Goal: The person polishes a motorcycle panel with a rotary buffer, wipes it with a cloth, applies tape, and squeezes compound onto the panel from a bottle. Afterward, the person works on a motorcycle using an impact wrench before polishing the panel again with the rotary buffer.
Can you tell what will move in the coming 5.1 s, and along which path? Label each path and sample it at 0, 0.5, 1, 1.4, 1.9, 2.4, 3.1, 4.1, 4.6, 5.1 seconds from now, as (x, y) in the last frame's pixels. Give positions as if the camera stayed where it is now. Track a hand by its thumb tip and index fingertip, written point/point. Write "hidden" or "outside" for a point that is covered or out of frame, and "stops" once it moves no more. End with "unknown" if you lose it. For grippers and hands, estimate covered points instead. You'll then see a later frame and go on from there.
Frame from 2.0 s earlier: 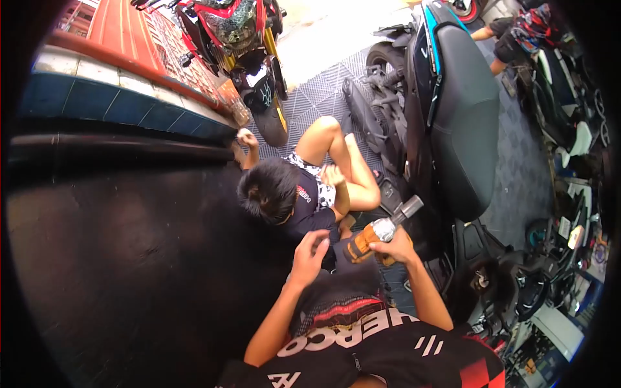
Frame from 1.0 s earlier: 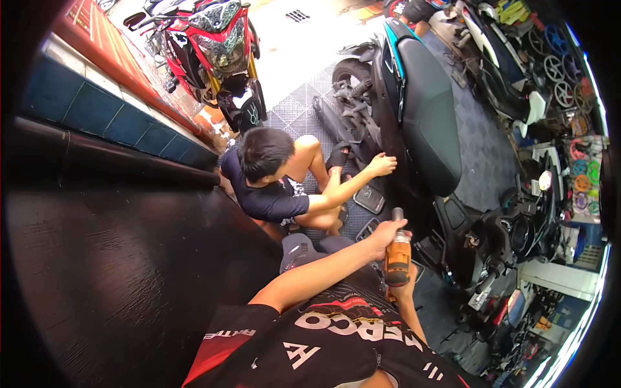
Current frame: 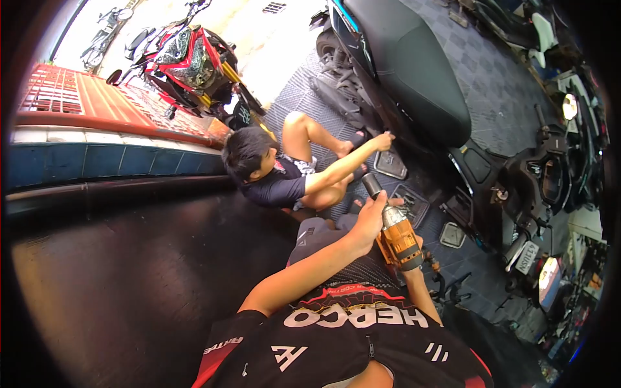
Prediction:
orange cordless impact wrench: (397, 234) (406, 243) (411, 252) (379, 273) (260, 278) (218, 159) (304, 127) (319, 99) stops
left hand: (382, 192)/(390, 197) (393, 204)/(397, 209) (399, 218)/(402, 215) (303, 248)/(343, 249) (160, 254)/(201, 250) (204, 117)/(212, 129) (312, 105)/(315, 115) (328, 84)/(328, 86) (322, 87)/(322, 92) (319, 90)/(316, 90)
right hand: (386, 240)/(390, 229) (393, 250)/(398, 243) (393, 257)/(393, 249) (359, 277)/(355, 260) (260, 283)/(249, 262) (220, 173)/(227, 149) (300, 132)/(312, 125) (321, 103)/(327, 98) stops

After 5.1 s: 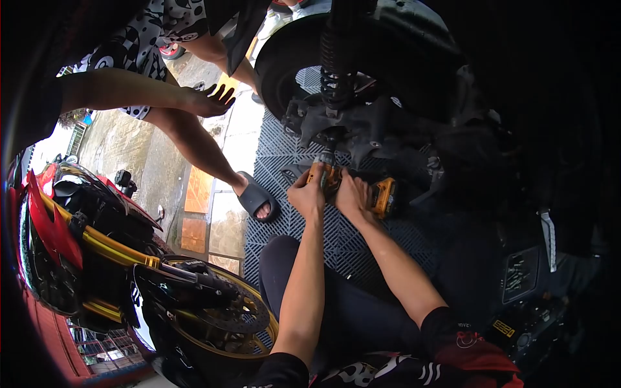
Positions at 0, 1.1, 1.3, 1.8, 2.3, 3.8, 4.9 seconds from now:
orange cordless impact wrench: (329, 178) (328, 180) (328, 181) (328, 180) (327, 182) (324, 189) (329, 229)
left hand: (319, 163)/(310, 169) (317, 160)/(307, 168) (317, 161)/(307, 167) (317, 160)/(307, 168) (317, 162)/(308, 167) (325, 191)/(320, 189) (324, 232)/(323, 210)
right hand: (339, 188)/(345, 170) (334, 189)/(339, 179) (336, 190)/(339, 177) (334, 192)/(342, 172) (340, 188)/(341, 181) (389, 266)/(384, 241) (403, 305)/(399, 285)

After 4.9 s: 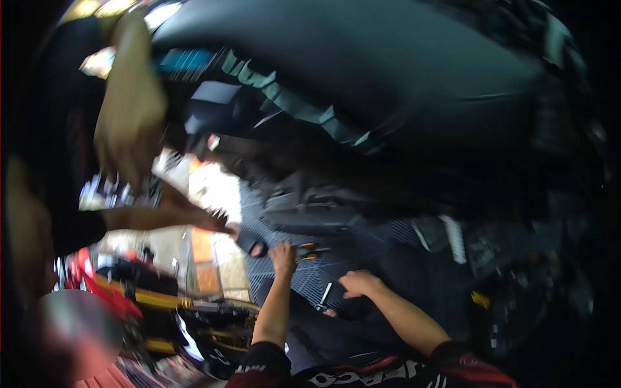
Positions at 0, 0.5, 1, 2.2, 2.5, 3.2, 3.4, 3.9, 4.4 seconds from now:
left hand: (294, 258)/(289, 243) outside/(339, 377) (489, 371)/(465, 380) unknown
right hand: (347, 299)/(344, 286) outside/(504, 386) unknown

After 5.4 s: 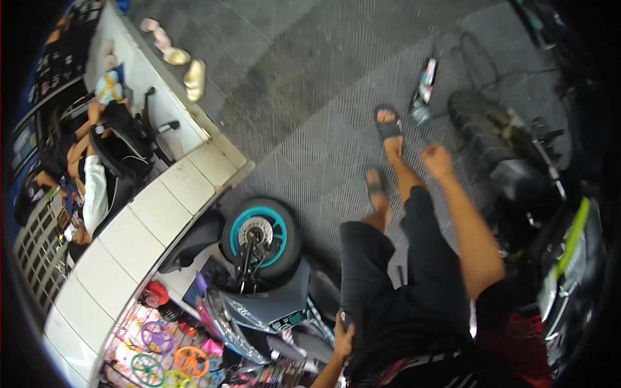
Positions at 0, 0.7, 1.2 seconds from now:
corded rotary buffer: (424, 91) (414, 108) hidden
left hand: (351, 322)/(340, 309) (297, 274)/(293, 252) unknown
right hand: (421, 149)/(428, 149) (407, 71)/(398, 109) unknown

